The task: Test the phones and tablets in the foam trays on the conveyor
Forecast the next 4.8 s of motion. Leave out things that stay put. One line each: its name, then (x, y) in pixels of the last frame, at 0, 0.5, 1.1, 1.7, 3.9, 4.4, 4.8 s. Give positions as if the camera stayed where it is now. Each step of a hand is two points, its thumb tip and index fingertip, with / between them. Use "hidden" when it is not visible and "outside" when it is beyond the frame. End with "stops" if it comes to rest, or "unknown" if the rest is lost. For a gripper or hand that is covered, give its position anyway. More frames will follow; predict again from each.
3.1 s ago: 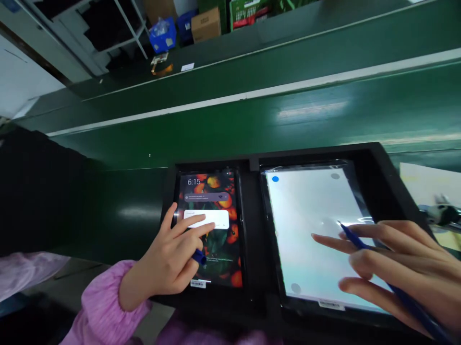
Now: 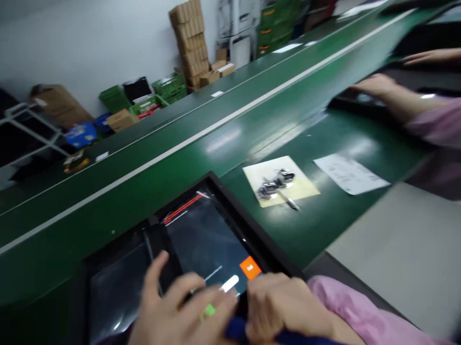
blue stylus pen: (288, 336) (258, 224) (258, 224) (258, 224) hidden hidden hidden
white pen: (288, 200) (309, 192) (338, 181) (313, 181) hidden hidden hidden
left hand: (216, 306)/(223, 287) (167, 217)/(166, 215) (188, 202)/(190, 198) (193, 201)/(197, 195) (156, 247)/(158, 231) (174, 259)/(175, 240) (104, 288)/(109, 279)
right hand: (260, 336)/(273, 323) (281, 191)/(273, 183) (315, 167)/(314, 169) (299, 172)/(306, 171) unknown

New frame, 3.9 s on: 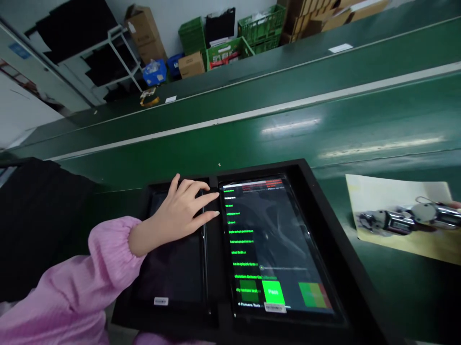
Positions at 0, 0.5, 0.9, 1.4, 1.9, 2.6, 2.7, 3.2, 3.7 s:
white pen: hidden hidden hidden (157, 297) (171, 279) (173, 273) stops
left hand: (213, 210)/(217, 196) (229, 232)/(232, 213) (166, 223)/(170, 217) (157, 294)/(170, 281) (155, 302)/(167, 292) (158, 296)/(170, 292) (159, 297)/(170, 293) (161, 301)/(169, 294) (165, 306)/(169, 297)

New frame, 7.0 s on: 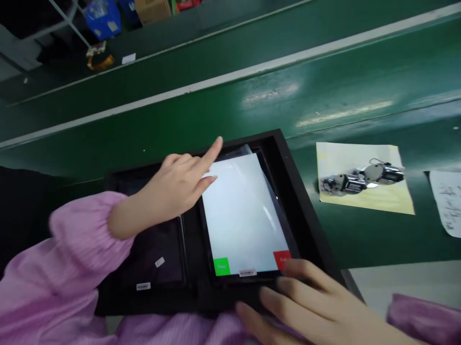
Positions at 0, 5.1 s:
left hand: (208, 177)/(221, 152) (143, 169)/(145, 172)
right hand: (243, 337)/(235, 300) (240, 148)/(243, 141)

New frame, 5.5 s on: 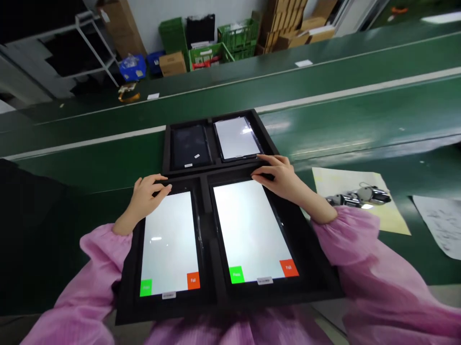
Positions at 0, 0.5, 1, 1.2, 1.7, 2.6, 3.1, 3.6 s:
clear protective film with barcode label: (251, 230) (256, 271) (253, 236) (247, 210) (242, 170) (246, 181) (243, 221) (243, 221)
left hand: (168, 186)/(167, 196) (246, 328)/(238, 332) (214, 203)/(229, 191) (209, 194)/(215, 186) (191, 194)/(186, 192) unknown

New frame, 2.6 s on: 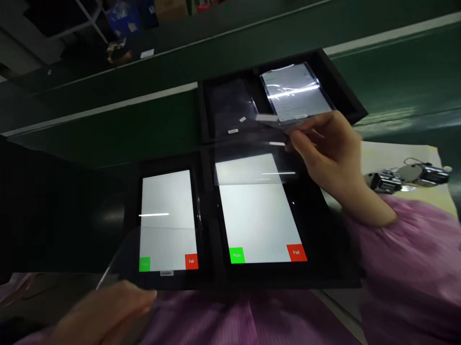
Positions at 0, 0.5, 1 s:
clear protective film with barcode label: (254, 153) (247, 200) (247, 200)

